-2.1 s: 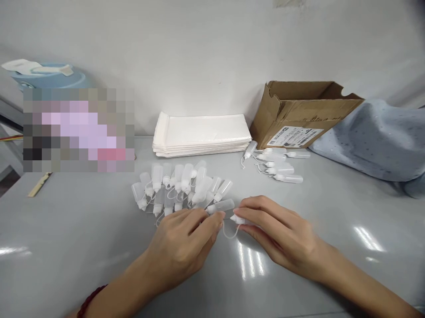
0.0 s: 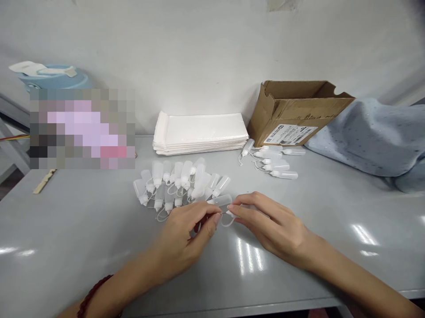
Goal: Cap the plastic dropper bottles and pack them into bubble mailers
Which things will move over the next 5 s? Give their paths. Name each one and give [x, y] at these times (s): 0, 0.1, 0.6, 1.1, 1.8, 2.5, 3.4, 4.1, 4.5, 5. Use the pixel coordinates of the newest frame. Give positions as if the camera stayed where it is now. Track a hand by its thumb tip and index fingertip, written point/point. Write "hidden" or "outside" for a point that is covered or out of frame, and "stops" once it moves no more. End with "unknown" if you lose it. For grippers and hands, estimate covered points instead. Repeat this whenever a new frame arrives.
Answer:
translucent dropper bottle with tethered cap: [238, 214] [237, 213] [239, 209] [237, 213] [237, 213] [238, 208] [237, 212] [238, 211] [238, 213] [224, 190]
left hand: [216, 216]/[223, 222] [214, 215]/[221, 222] [212, 212]/[220, 215] [214, 213]/[218, 225] [217, 216]/[223, 219] [215, 213]/[218, 218] [213, 214]/[221, 218] [212, 216]/[221, 217] [212, 220]/[221, 221] [199, 204]/[203, 208]
right hand: [245, 217]/[230, 212] [245, 217]/[231, 210] [250, 212]/[237, 205] [247, 217]/[237, 208] [246, 216]/[234, 207] [248, 212]/[237, 201] [245, 216]/[233, 207] [248, 214]/[235, 206] [249, 213]/[235, 208] [248, 198]/[241, 180]

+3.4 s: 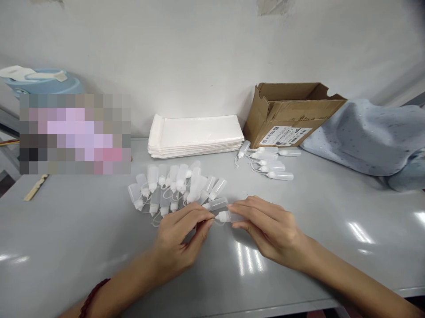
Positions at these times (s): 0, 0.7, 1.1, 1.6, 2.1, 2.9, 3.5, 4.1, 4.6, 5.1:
translucent dropper bottle with tethered cap: [232, 216] [233, 215] [234, 217] [219, 194] hidden hidden hidden hidden hidden hidden
translucent dropper bottle with tethered cap: [244, 149] [244, 149] [244, 149] [244, 149] [244, 149] [249, 151] [241, 215] [242, 220] [241, 221] [238, 224]
left hand: [208, 219]/[217, 223] [208, 220]/[216, 221] [207, 224]/[217, 225] [193, 209]/[197, 213] [181, 198]/[174, 216] [181, 194]/[177, 214] [210, 227]/[213, 228] [210, 224]/[218, 223] [211, 225]/[219, 226] [213, 228]/[221, 227]
right hand: [241, 220]/[228, 211] [244, 218]/[230, 210] [244, 217]/[230, 213] [244, 202]/[236, 183] [255, 167]/[248, 159] [255, 152]/[243, 151] [245, 216]/[234, 211] [246, 224]/[236, 215] [248, 224]/[234, 219] [244, 225]/[231, 222]

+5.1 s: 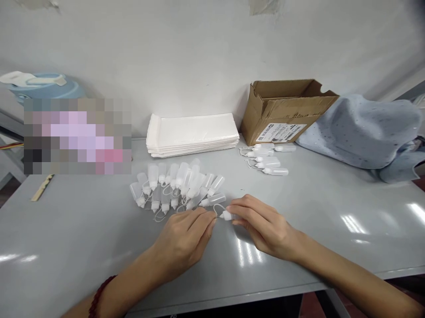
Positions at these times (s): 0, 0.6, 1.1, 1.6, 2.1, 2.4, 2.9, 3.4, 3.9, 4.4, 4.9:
translucent dropper bottle with tethered cap: [232, 216] [233, 219] [232, 222] [233, 219] [234, 222] [236, 219] [235, 225] [215, 187] hidden hidden hidden
left hand: [211, 221]/[218, 221] [216, 224]/[219, 225] [214, 222]/[219, 227] [214, 221]/[220, 225] [216, 223]/[218, 234] [210, 220]/[218, 218] [213, 223]/[220, 227] [191, 203]/[196, 207] [152, 181]/[143, 202] [195, 209]/[185, 235] [197, 209]/[189, 234]
right hand: [240, 218]/[227, 215] [241, 219]/[229, 217] [243, 218]/[230, 221] [242, 217]/[228, 220] [242, 217]/[229, 222] [243, 215]/[229, 217] [238, 222]/[225, 222] [254, 183]/[258, 169] [282, 173]/[286, 171] [288, 174]/[283, 169] [272, 177]/[266, 176]

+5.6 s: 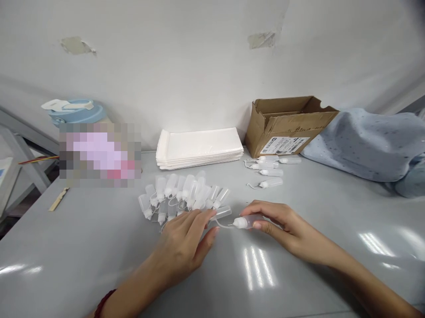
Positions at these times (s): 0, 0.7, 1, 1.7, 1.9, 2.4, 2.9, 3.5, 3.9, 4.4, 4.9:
translucent dropper bottle with tethered cap: [249, 222] [243, 226] [242, 227] [241, 224] [243, 223] [240, 235] [243, 232] [241, 237] [181, 180] [174, 183] [174, 183]
translucent dropper bottle with tethered cap: [272, 183] [272, 183] [272, 183] [272, 183] [272, 183] [272, 183] [272, 183] [272, 183] [266, 184] [270, 190] [248, 229]
left hand: [213, 227]/[217, 214] [213, 229]/[220, 228] [212, 229]/[221, 228] [211, 228]/[222, 223] [210, 226]/[218, 222] [213, 235]/[224, 232] [213, 233]/[216, 233] [215, 239]/[222, 242] [170, 200]/[165, 212] [197, 225]/[187, 244] [212, 231]/[215, 215]
right hand: [251, 222]/[242, 220] [246, 225]/[236, 220] [246, 228]/[236, 223] [247, 227]/[232, 219] [248, 226]/[234, 218] [245, 234]/[229, 227] [261, 236]/[240, 237] [248, 240]/[233, 243] [266, 195]/[256, 184] [271, 190]/[262, 188] [249, 230]/[229, 220]

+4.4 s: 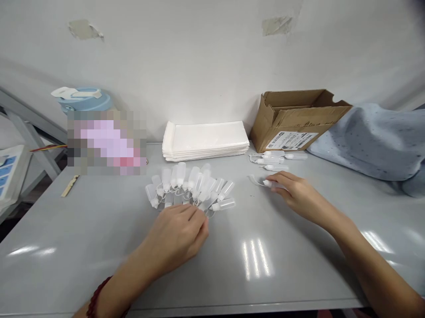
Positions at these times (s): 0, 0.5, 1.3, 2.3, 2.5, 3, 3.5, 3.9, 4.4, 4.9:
translucent dropper bottle with tethered cap: [275, 184] [254, 217] [252, 216] [251, 223] [251, 224] [250, 225] [255, 220] [253, 229] [258, 217] [253, 224]
left hand: [203, 215]/[193, 232] [217, 221]/[221, 205] [215, 217]/[221, 219] [221, 221]/[227, 225] [221, 224]/[230, 225] [225, 224]/[231, 230] [231, 228]/[231, 220] [230, 227]/[235, 235] [226, 219]/[229, 218] [224, 224]/[233, 225]
right hand: [275, 185]/[266, 182] [254, 221]/[235, 211] [254, 224]/[237, 212] [255, 234]/[235, 218] [257, 234]/[236, 218] [257, 229]/[239, 219] [255, 226]/[239, 213] [253, 232]/[236, 223] [256, 222]/[240, 209] [252, 229]/[237, 217]

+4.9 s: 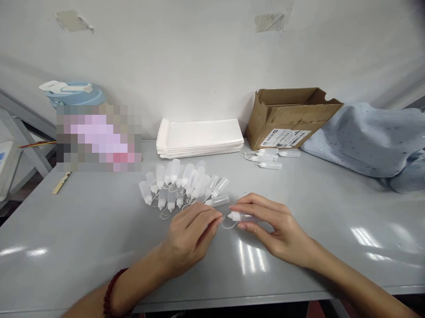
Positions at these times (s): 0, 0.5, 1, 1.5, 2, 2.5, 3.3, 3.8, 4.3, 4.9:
translucent dropper bottle with tethered cap: [242, 217] [242, 218] [241, 220] [238, 219] [176, 160] hidden hidden hidden hidden hidden
translucent dropper bottle with tethered cap: [271, 165] [271, 165] [271, 165] [271, 165] [271, 165] [271, 165] [256, 188] [240, 210] [239, 215] [238, 217]
left hand: [216, 219]/[224, 219] [217, 221]/[225, 218] [216, 224]/[227, 225] [214, 222]/[221, 222] [169, 183]/[166, 196] [201, 210]/[189, 225] [202, 208]/[198, 211] [202, 213]/[211, 212] [206, 217]/[214, 225] [205, 217]/[215, 224]
right hand: [243, 223]/[228, 211] [242, 224]/[226, 212] [241, 226]/[225, 216] [238, 227]/[225, 213] [257, 182]/[255, 172] [270, 169]/[266, 159] [255, 186]/[249, 186] [240, 215]/[229, 211] [238, 219]/[226, 213] [238, 222]/[227, 218]

